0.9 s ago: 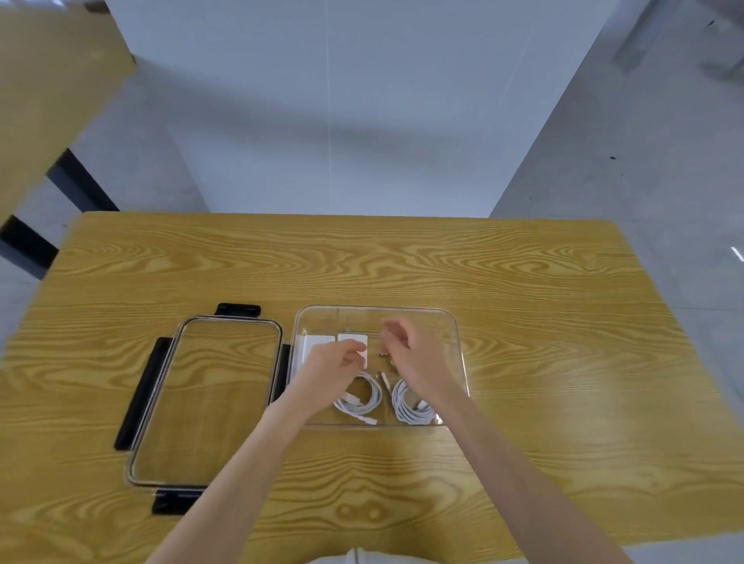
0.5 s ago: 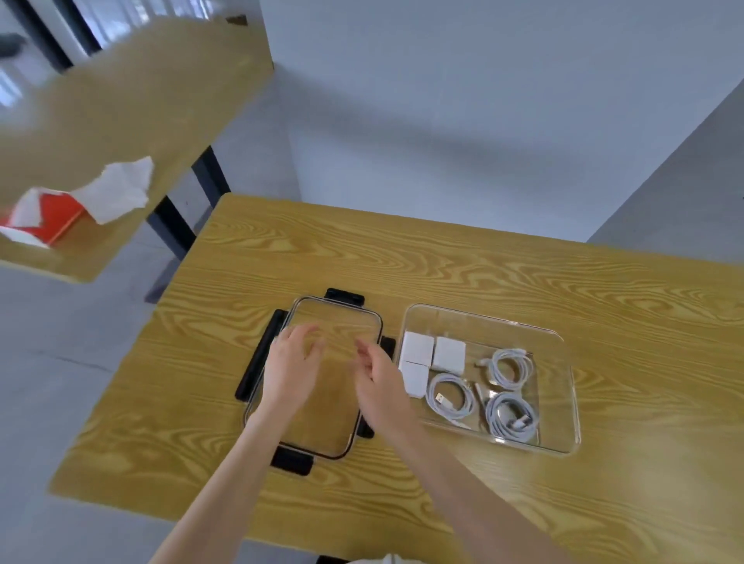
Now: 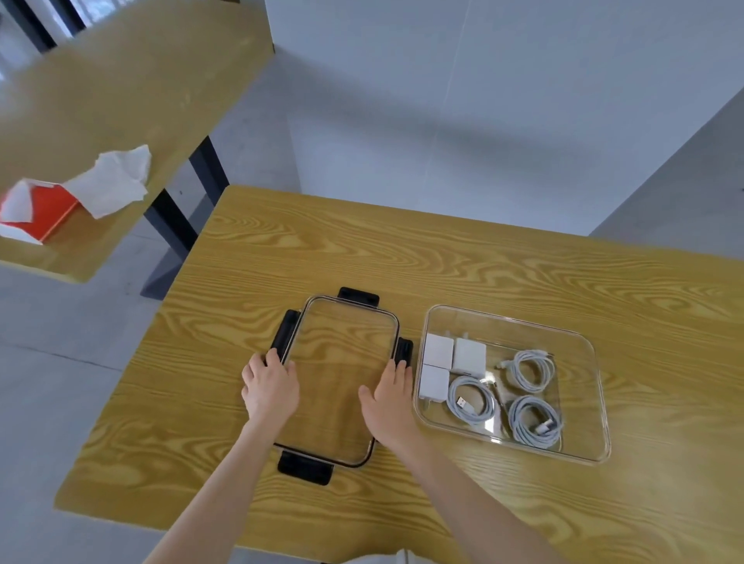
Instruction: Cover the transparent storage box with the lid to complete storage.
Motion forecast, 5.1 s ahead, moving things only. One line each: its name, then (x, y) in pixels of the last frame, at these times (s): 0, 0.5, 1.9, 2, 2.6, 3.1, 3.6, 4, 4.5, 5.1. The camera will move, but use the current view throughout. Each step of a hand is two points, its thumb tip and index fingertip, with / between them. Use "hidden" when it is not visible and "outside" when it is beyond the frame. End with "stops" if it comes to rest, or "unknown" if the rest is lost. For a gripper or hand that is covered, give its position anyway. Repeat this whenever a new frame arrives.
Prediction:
transparent lid with black latches: (335, 379) (332, 380) (534, 342) (535, 346) (525, 361) (522, 380) (515, 380) stops
left hand: (287, 361)/(271, 351) (272, 351)/(268, 356) (431, 307)/(404, 321) (435, 310)/(409, 334) (433, 332)/(429, 348) (426, 348)/(426, 363) (425, 354)/(432, 369) (417, 343)/(409, 344) (427, 348)/(416, 342) (492, 374)/(462, 350)
right hand: (366, 383)/(396, 358) (364, 383)/(396, 355) (622, 339)/(598, 332) (627, 348)/(602, 342) (614, 359)/(609, 353) (613, 382)/(612, 378) (601, 380)/(600, 369) (596, 387)/(593, 378) (609, 386)/(606, 382) (600, 373)/(608, 353)

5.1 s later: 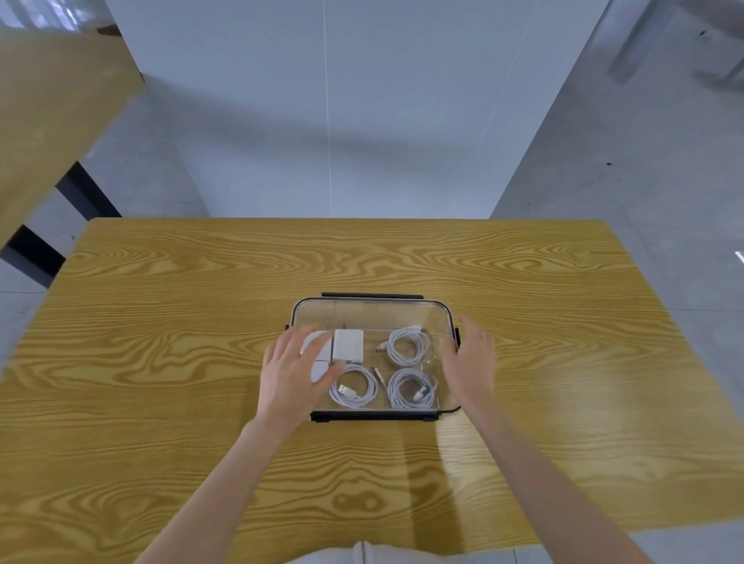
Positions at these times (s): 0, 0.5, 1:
left hand: (343, 355)/(327, 339) (359, 435)/(345, 353) (359, 428)/(345, 355)
right hand: (451, 335)/(459, 316) (392, 295)/(386, 298) (393, 296)/(388, 297)

